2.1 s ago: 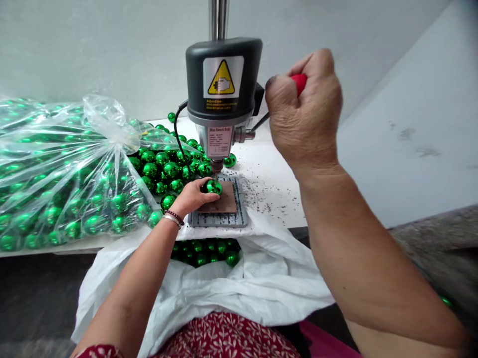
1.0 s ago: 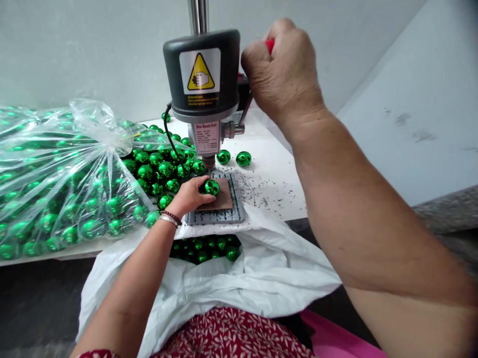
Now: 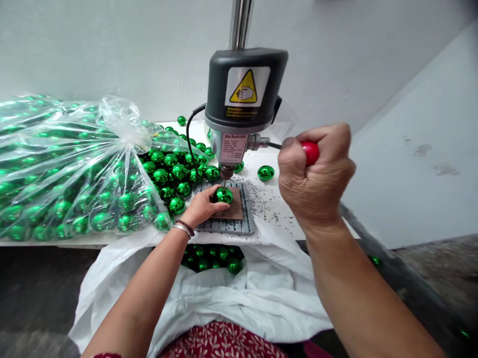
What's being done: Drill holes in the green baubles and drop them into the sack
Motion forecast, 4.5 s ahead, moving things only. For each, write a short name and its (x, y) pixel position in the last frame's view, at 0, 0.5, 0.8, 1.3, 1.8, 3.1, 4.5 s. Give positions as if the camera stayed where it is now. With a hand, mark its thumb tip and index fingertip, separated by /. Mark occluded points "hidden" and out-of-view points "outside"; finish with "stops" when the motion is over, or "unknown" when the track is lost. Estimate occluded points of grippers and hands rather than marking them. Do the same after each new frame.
drill press lever with red knob: (308, 152) (295, 176) (285, 187) (319, 103) (319, 103) (318, 106) (311, 133)
shiny green bauble: (223, 196) (224, 196) (224, 198) (221, 209) (224, 277) stops
shiny green bauble: (177, 206) (177, 206) (177, 206) (177, 206) (177, 205) (217, 190) (223, 195)
left hand: (228, 206)/(226, 191) (228, 206)/(225, 190) (228, 206)/(225, 189) (222, 220)/(220, 202) (178, 211)/(180, 200) (225, 195)/(217, 185) (229, 204)/(224, 189)
right hand: (287, 143)/(292, 150) (277, 167)/(283, 168) (271, 178)/(276, 178) (296, 91)/(300, 102) (293, 100)/(297, 105) (291, 100)/(305, 104) (288, 120)/(299, 127)

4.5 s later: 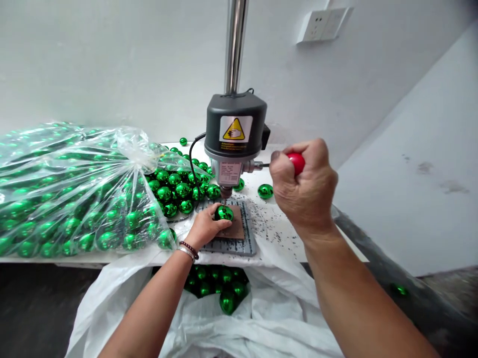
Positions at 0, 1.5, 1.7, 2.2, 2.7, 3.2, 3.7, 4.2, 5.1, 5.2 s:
drill press lever with red knob: (295, 163) (288, 194) (292, 130) (296, 128) stops
shiny green bauble: (224, 214) (226, 215) (221, 216) (227, 302) stops
shiny green bauble: hidden hidden hidden (173, 238) (182, 229) (192, 217) (203, 211) (215, 211) (221, 211) (222, 212)
left hand: (230, 223)/(225, 207) (230, 223)/(226, 210) (225, 227)/(222, 214) (173, 225)/(177, 229) (168, 243)/(170, 235) (184, 212)/(197, 213) (207, 211)/(202, 201) (223, 216)/(215, 202) (227, 214)/(223, 205) (228, 218)/(223, 205)
right hand: (275, 153)/(285, 157) (269, 179)/(276, 180) (273, 126)/(281, 137) (277, 125)/(284, 130) (276, 122)/(279, 130) (276, 124)/(283, 131) (277, 121)/(288, 130) (276, 121)/(289, 130) stops

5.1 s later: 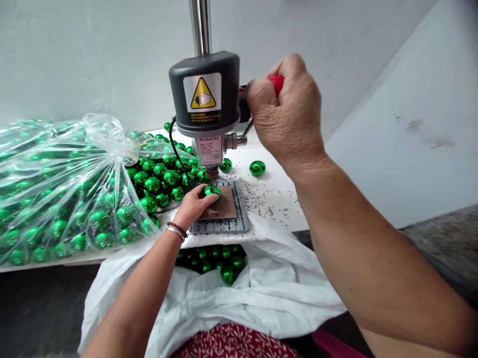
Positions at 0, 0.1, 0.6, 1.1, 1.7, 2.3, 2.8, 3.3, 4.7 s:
drill press lever with red knob: (275, 86) (275, 86) (277, 95) (279, 138) (275, 155) (263, 183) (280, 100) (280, 102) (279, 106)
shiny green bauble: (212, 194) (213, 195) (216, 197) (217, 198) (219, 197) (218, 199) (213, 213) (195, 278) hidden
shiny green bauble: hidden hidden hidden hidden hidden hidden (172, 196) (177, 193) (209, 195)
left hand: (217, 196)/(213, 188) (219, 199)/(214, 188) (221, 204)/(215, 188) (221, 205)/(215, 188) (221, 205)/(215, 190) (221, 205)/(215, 191) (212, 221)/(208, 202) (175, 196)/(180, 189) (215, 200)/(209, 188)
right hand: (254, 82)/(269, 88) (253, 82)/(270, 88) (252, 92)/(265, 97) (258, 130)/(267, 134) (255, 147)/(263, 150) (251, 169)/(258, 171) (257, 97)/(264, 102) (256, 100)/(265, 101) (253, 100)/(265, 104)

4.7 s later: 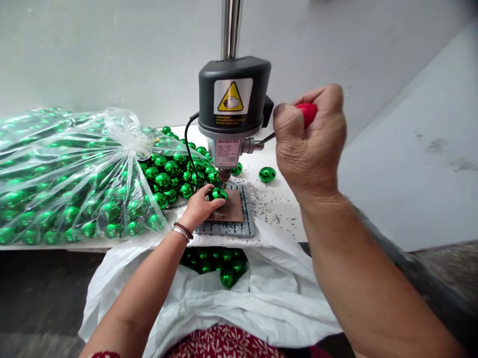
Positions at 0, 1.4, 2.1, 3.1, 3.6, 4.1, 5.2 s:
drill press lever with red knob: (305, 113) (298, 157) (300, 153) (292, 178) (287, 185) (313, 104) (311, 108)
shiny green bauble: (218, 196) (223, 200) (225, 200) (227, 201) (227, 201) (223, 212) (213, 284)
left hand: (223, 201)/(217, 189) (228, 207)/(224, 195) (229, 206)/(223, 196) (229, 207)/(223, 196) (229, 207)/(224, 196) (222, 223)/(218, 206) (205, 200)/(200, 189)
right hand: (278, 106)/(290, 110) (278, 149)/(286, 155) (278, 146)/(286, 151) (272, 172)/(279, 174) (270, 173)/(277, 177) (285, 102)/(292, 109) (282, 100)/(290, 108)

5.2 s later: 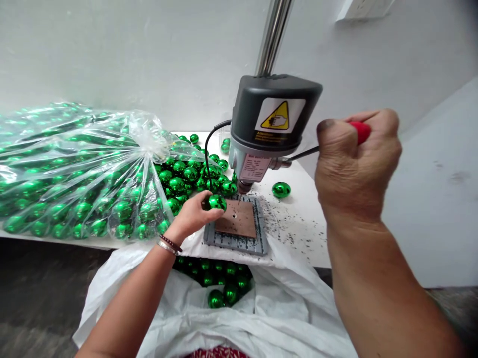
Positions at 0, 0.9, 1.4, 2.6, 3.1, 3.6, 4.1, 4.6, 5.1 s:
drill press lever with red knob: (359, 132) (359, 138) (361, 141) (340, 189) (323, 207) (356, 133) (356, 135) (358, 137) (356, 141)
shiny green bauble: (216, 204) (228, 207) (233, 212) (235, 212) (235, 211) (234, 215) (217, 298) stops
shiny green bauble: hidden hidden hidden (229, 189) (229, 189) (229, 189) (229, 189) (231, 188) (222, 205)
left hand: (219, 210)/(214, 198) (236, 211)/(230, 200) (239, 221)/(236, 202) (240, 221)/(235, 205) (240, 221)/(235, 205) (238, 229)/(236, 210) (225, 198)/(227, 184) (235, 199)/(231, 185) (223, 202)/(223, 202)
right hand: (326, 121)/(334, 129) (333, 120)/(341, 137) (333, 124)/(337, 140) (316, 177)/(321, 185) (301, 195)/(304, 197) (327, 125)/(332, 136) (320, 128)/(332, 134) (324, 127)/(334, 135) (321, 132)/(334, 137)

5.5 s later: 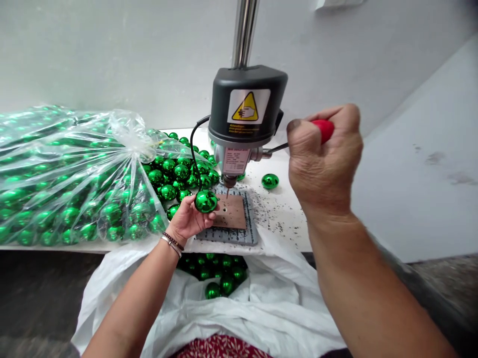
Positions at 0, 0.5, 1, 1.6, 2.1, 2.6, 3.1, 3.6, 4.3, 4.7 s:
drill press lever with red knob: (323, 130) (322, 133) (322, 133) (323, 135) (321, 137) (311, 170) (298, 191) (317, 152) (322, 129) (321, 133)
shiny green bauble: (206, 202) (206, 199) (216, 202) (222, 202) (226, 203) (227, 205) (227, 205) (226, 205) (210, 293) (210, 293)
shiny green bauble: hidden hidden (176, 214) (176, 214) (176, 214) (176, 214) (176, 214) (176, 214) (175, 207) (201, 213)
left hand: (199, 193)/(214, 201) (202, 189)/(206, 187) (224, 204)/(219, 194) (227, 207)/(223, 193) (232, 213)/(225, 193) (232, 214)/(227, 194) (232, 215)/(227, 195) (231, 215)/(230, 200) (180, 218)/(184, 206) (203, 220)/(200, 199)
right hand: (292, 123)/(303, 129) (293, 125)/(306, 132) (291, 126)/(308, 131) (295, 125)/(308, 131) (292, 131)/(307, 136) (290, 160)/(296, 166) (282, 179)/(286, 181) (291, 148)/(297, 152) (293, 124)/(305, 128) (290, 126)/(304, 130)

